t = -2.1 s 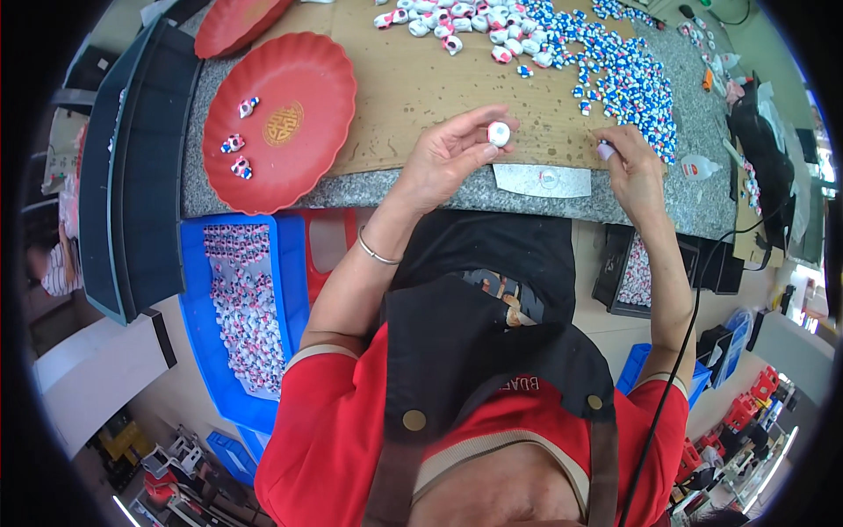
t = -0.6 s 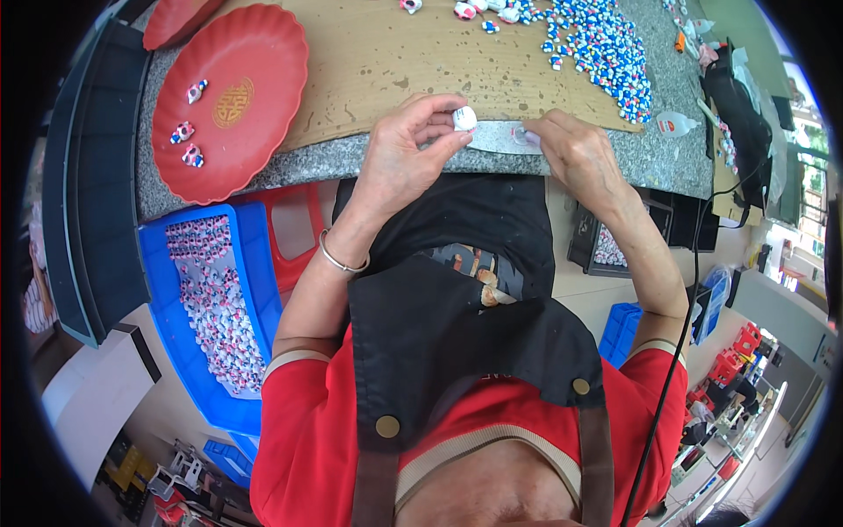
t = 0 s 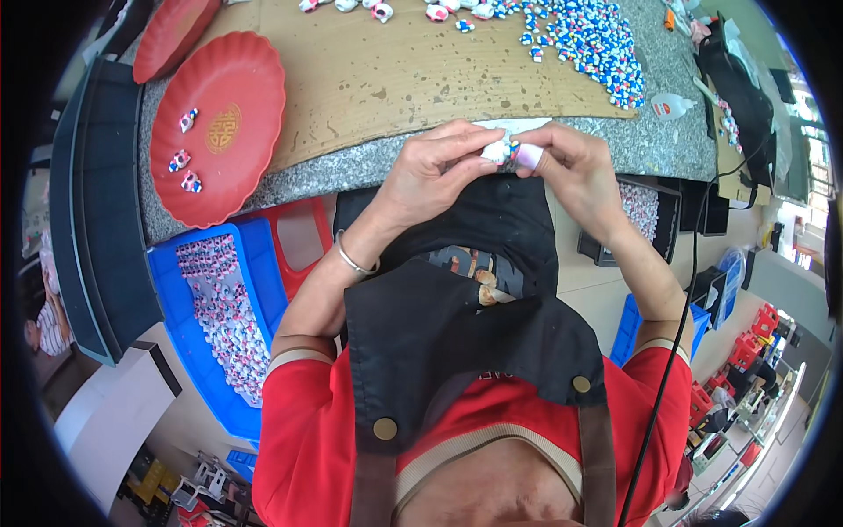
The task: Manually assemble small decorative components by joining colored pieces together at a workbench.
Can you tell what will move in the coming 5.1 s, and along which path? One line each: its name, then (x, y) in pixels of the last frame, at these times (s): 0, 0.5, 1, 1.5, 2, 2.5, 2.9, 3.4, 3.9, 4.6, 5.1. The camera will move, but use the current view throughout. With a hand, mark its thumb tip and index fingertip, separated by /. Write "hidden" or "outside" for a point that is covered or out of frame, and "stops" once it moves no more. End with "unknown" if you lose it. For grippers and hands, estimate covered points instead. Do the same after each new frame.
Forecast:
white and pink figurine head: (494, 152) (397, 114) (190, 161) stops
white and pink figurine head: (382, 12) (382, 12) (385, 13) (386, 35) (422, 131) (478, 136) (493, 158) (255, 110) (201, 144) stops
white and pink figurine head: (436, 13) (436, 13) (436, 13) (436, 13) (436, 13) (436, 13) (436, 13) (436, 13) (431, 51) (423, 122) (476, 135)
small blue figurine body: (512, 150) (418, 108) (177, 164) stops
small blue figurine body: hidden hidden hidden (543, 95) (532, 112) (520, 130) (506, 161) (268, 97) (202, 154) stops
left hand: (486, 162)/(502, 133) (393, 126)/(403, 108) (383, 28)/(372, 13) (397, 40)/(387, 28) (422, 148)/(432, 112) (481, 151)/(476, 124) (493, 158)/(509, 155) (267, 115)/(261, 87) (443, 21)/(441, 8) (429, 137)/(425, 105) (476, 152)/(476, 122)
right hand: (521, 152)/(510, 145) (508, 98)/(500, 91) (546, 77)/(539, 64) (551, 100)/(548, 92) (526, 135)/(516, 130) (526, 136)/(517, 125) (518, 161)/(509, 153) (494, 48)/(480, 30) (526, 67)/(521, 58) (527, 139)/(516, 133) (529, 136)/(521, 125)

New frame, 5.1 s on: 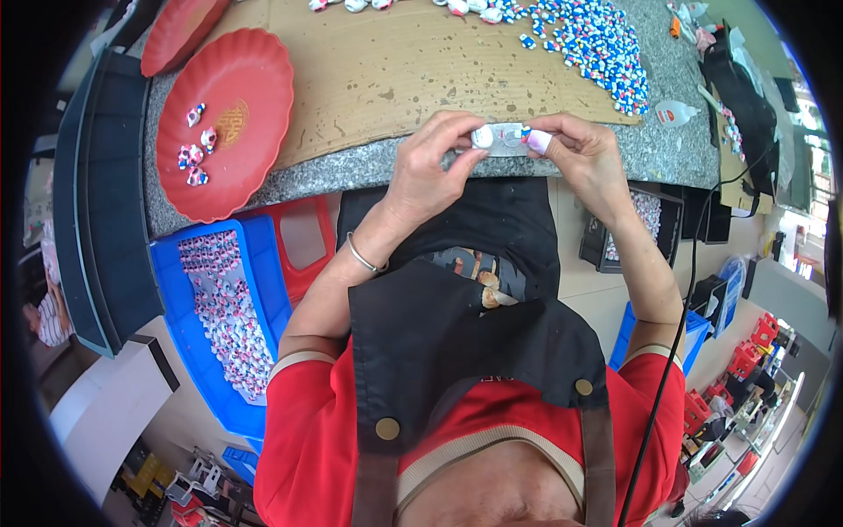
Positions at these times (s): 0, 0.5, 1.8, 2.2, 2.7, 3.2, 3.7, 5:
white and pink figurine head: (482, 136) (496, 156) (234, 109) stops
white and pink figurine head: hidden hidden (413, 70) (440, 132) (500, 143) (473, 150) (206, 141) (206, 141)
small blue figurine body: (526, 133) (508, 159) (244, 101) stops
small blue figurine body: hidden hidden (545, 104) (533, 120) (518, 140) (487, 150) (215, 149) (215, 149)
left hand: (482, 153)/(483, 123) (490, 157)/(513, 149) (416, 74)/(413, 54) (439, 147)/(440, 112) (492, 156)/(496, 129) (470, 152)/(488, 136) (306, 66)/(301, 43) (460, 128)/(467, 100)
right hand: (535, 138)/(527, 127) (515, 159)/(504, 150) (555, 109)/(550, 100) (535, 145)/(522, 133) (530, 141)/(518, 130) (498, 150)/(487, 135) (553, 60)/(544, 48) (539, 139)/(528, 128)

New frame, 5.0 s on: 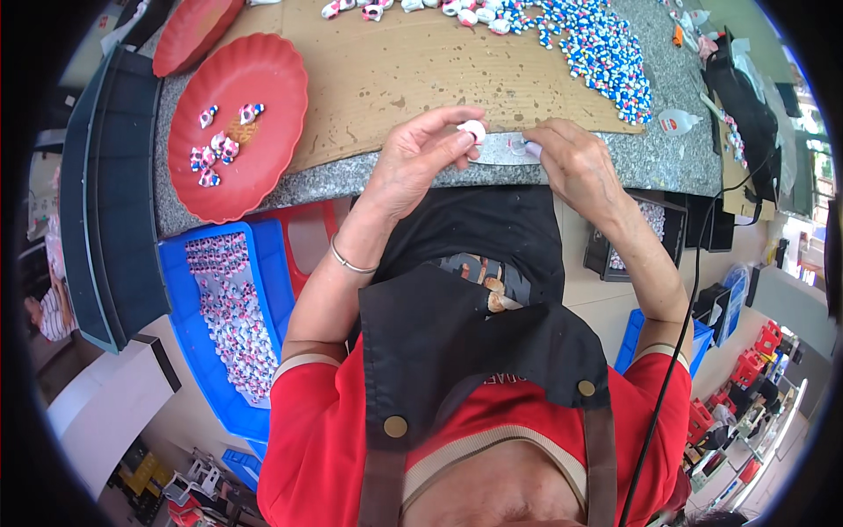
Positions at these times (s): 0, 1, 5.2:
white and pink figurine head: (472, 132) (509, 154) hidden
left hand: (469, 137)/(475, 110) (501, 149)/(524, 146) unknown

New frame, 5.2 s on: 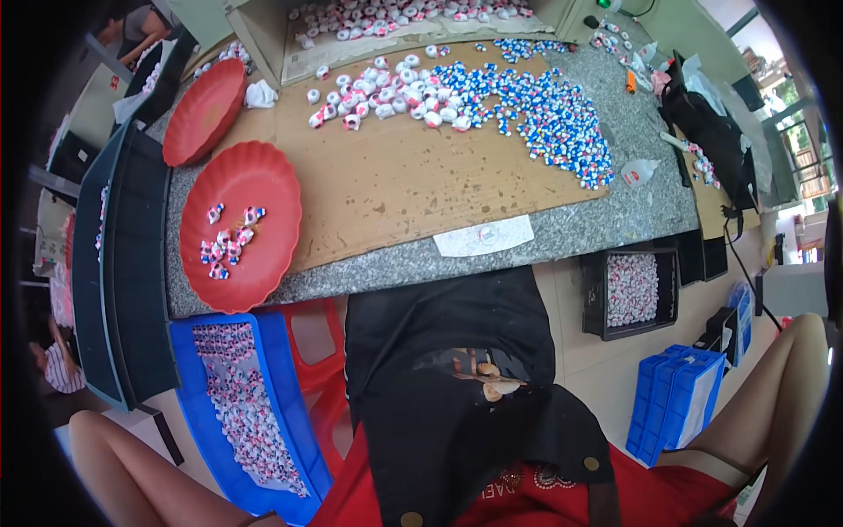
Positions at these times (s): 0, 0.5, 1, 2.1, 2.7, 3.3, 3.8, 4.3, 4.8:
white and pink figurine head: hidden hidden hidden hidden hidden hidden (377, 165) (375, 162) (403, 207)

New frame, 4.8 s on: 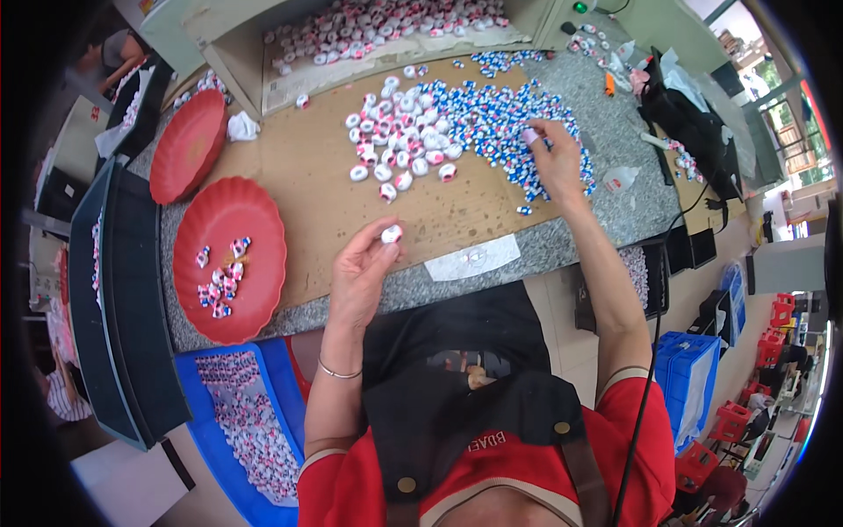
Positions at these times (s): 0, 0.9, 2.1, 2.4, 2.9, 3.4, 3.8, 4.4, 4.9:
white and pink figurine head: (391, 235) (428, 265) (416, 282) (236, 266) stops
white and pink figurine head: (387, 192) (387, 192) (387, 192) (387, 192) (384, 196) (410, 272) (420, 266) (468, 281) (350, 267)
small blue figurine body: hidden hidden (432, 279) (248, 261) stops
small blue figurine body: hidden hidden hidden hidden hidden (503, 207) (496, 232) (482, 280) (365, 262)
left hand: (394, 249)/(391, 222) (434, 278)/(428, 253) (418, 291)/(429, 274) (243, 268)/(229, 247) (391, 203)/(387, 179) (411, 283)/(412, 252) (428, 278)/(421, 252) (466, 290)/(471, 265) (359, 276)/(362, 259)
right hand: (528, 135)/(529, 125) (501, 261)/(491, 255) (465, 274)/(455, 266) (538, 208)/(531, 200) (526, 215)/(516, 204) (511, 207)/(512, 199) (500, 260)/(481, 252) (491, 278)/(483, 268) (495, 230)/(483, 218)

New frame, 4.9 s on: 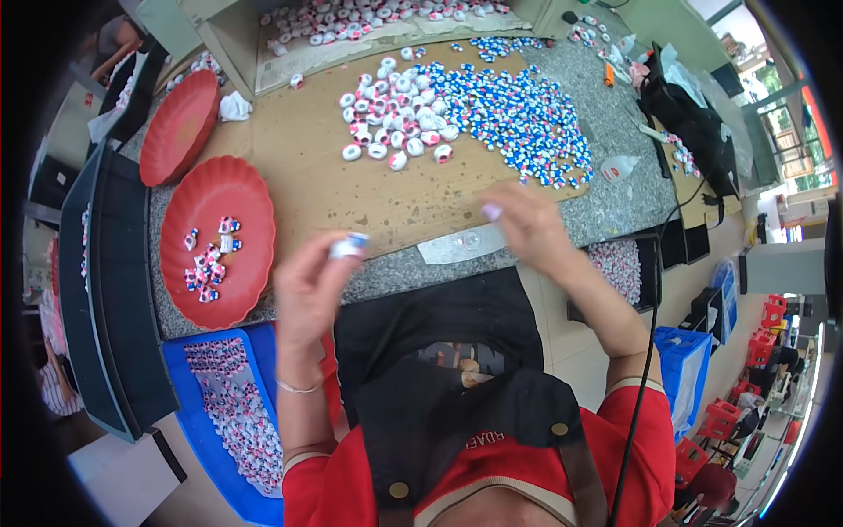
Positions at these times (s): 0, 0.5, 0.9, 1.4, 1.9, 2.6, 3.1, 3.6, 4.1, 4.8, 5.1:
white and pink figurine head: (342, 248) (230, 296) (230, 296) (230, 296) (230, 296) (230, 296) (230, 296) (230, 296) (230, 296) (230, 296) hidden
white and pink figurine head: (352, 153) (357, 152) (380, 210) (420, 254) (466, 273) (229, 246) (216, 235) (216, 235) (216, 235) (216, 235) hidden
white and pink figurine head: (443, 153) (443, 153) (443, 153) (443, 153) (443, 153) (443, 153) (425, 207) (406, 266) (448, 253) (359, 247) hidden
small blue figurine body: (358, 241) (232, 300) (232, 300) (232, 300) (232, 300) (232, 300) (232, 300) (232, 300) (232, 300) (232, 300) hidden
small blue figurine body: hidden hidden (495, 213) (487, 242) (477, 274) hidden hidden hidden hidden hidden hidden
small blue figurine body: hidden hidden hidden hidden hidden hidden hidden hidden (486, 240) (376, 241) hidden
left hand: (352, 257)/(355, 240) (357, 164)/(349, 149) (391, 228)/(389, 191) (427, 269)/(422, 243) (465, 279)/(480, 258) (232, 237)/(218, 215) (440, 164)/(446, 155) (403, 279)/(409, 251) (452, 266)/(447, 240) (369, 256)/(371, 241) (248, 242)/(234, 221)
right hand: (494, 214)/(482, 202) (526, 187)/(519, 177) (509, 218)/(505, 210) (496, 245)/(488, 237) (493, 270)/(482, 260) (516, 168)/(515, 165) (516, 195)/(513, 188) (499, 244)/(482, 233) (492, 246)/(487, 238) (463, 226)/(453, 215) (488, 149)/(498, 145)

